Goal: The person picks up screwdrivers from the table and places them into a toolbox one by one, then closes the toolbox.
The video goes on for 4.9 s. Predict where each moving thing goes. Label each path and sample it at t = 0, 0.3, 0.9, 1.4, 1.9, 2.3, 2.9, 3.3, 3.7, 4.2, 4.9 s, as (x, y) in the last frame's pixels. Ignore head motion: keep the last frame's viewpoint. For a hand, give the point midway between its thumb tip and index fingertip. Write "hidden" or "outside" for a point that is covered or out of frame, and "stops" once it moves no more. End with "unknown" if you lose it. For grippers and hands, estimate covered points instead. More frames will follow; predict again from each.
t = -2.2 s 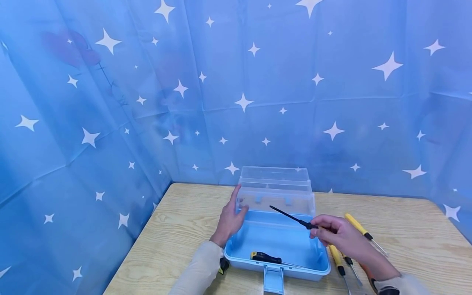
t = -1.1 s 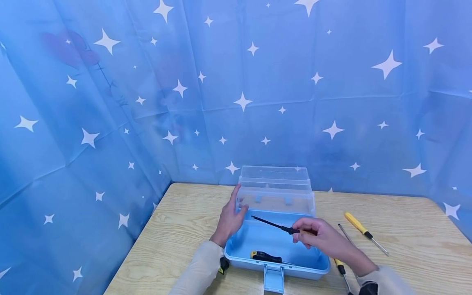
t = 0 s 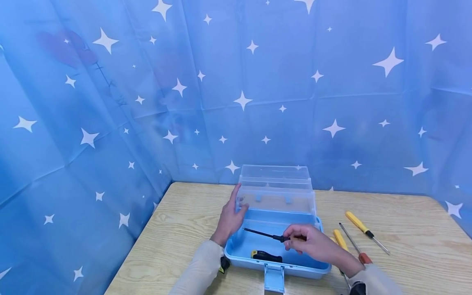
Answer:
wooden-handled screwdriver with black shaft: (282, 238) (283, 239) (282, 241) (282, 244) (282, 247) (282, 248) (281, 250) (282, 252) (281, 253) (282, 257) (287, 261)
right hand: (291, 241) (291, 242) (291, 244) (291, 248) (290, 251) stops

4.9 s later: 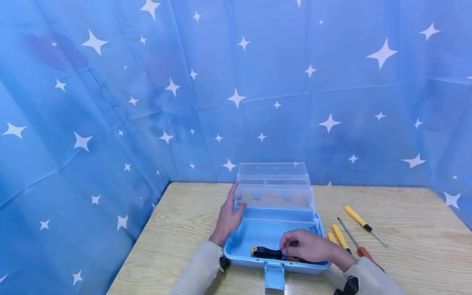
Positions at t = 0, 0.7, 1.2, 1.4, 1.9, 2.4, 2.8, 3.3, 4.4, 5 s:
right hand: (288, 250) (290, 246) (293, 240) (303, 234) (333, 226) (358, 229) (372, 234) (381, 240) (372, 251) (367, 251)

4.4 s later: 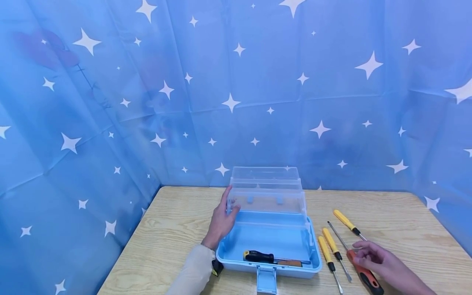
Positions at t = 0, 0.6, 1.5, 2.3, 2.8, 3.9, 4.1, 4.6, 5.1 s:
red and black handled screwdriver: (350, 254) (350, 254) (356, 254) (357, 255) (356, 254) (353, 249) (354, 246) (354, 241) (356, 235)
right hand: (361, 252) (356, 253) (354, 253) (357, 252) (358, 249) (358, 241) (358, 239) (360, 230) (362, 226)

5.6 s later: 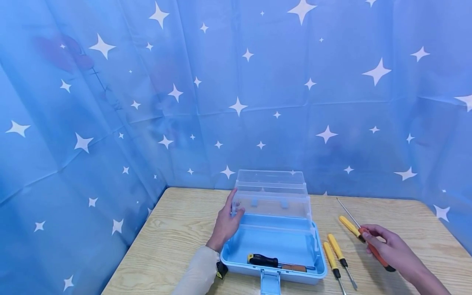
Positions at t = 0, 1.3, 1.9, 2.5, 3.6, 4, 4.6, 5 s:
red and black handled screwdriver: (363, 231) (355, 217) (348, 213) (340, 208) (323, 207) (317, 209) (305, 214) (299, 216)
right hand: (368, 228) (359, 216) (351, 211) (344, 208) (326, 205) (320, 208) (308, 213) (303, 215)

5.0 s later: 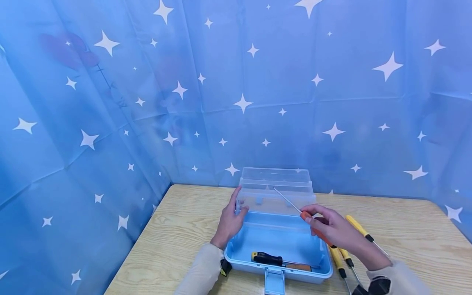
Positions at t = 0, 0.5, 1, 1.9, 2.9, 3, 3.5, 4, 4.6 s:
red and black handled screwdriver: (305, 216) (298, 221) (292, 231) (286, 243) (284, 251) (284, 252) stops
right hand: (308, 215) (302, 222) (296, 232) (291, 245) (289, 252) (288, 252) stops

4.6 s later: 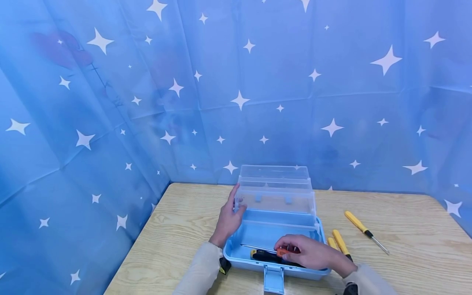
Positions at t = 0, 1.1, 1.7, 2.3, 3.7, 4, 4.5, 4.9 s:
red and black handled screwdriver: (281, 252) (279, 257) (279, 257) (279, 255) (279, 243) stops
right hand: (285, 253) (284, 250) (287, 247) (288, 247) (302, 243) (317, 236) (342, 226) (356, 218)

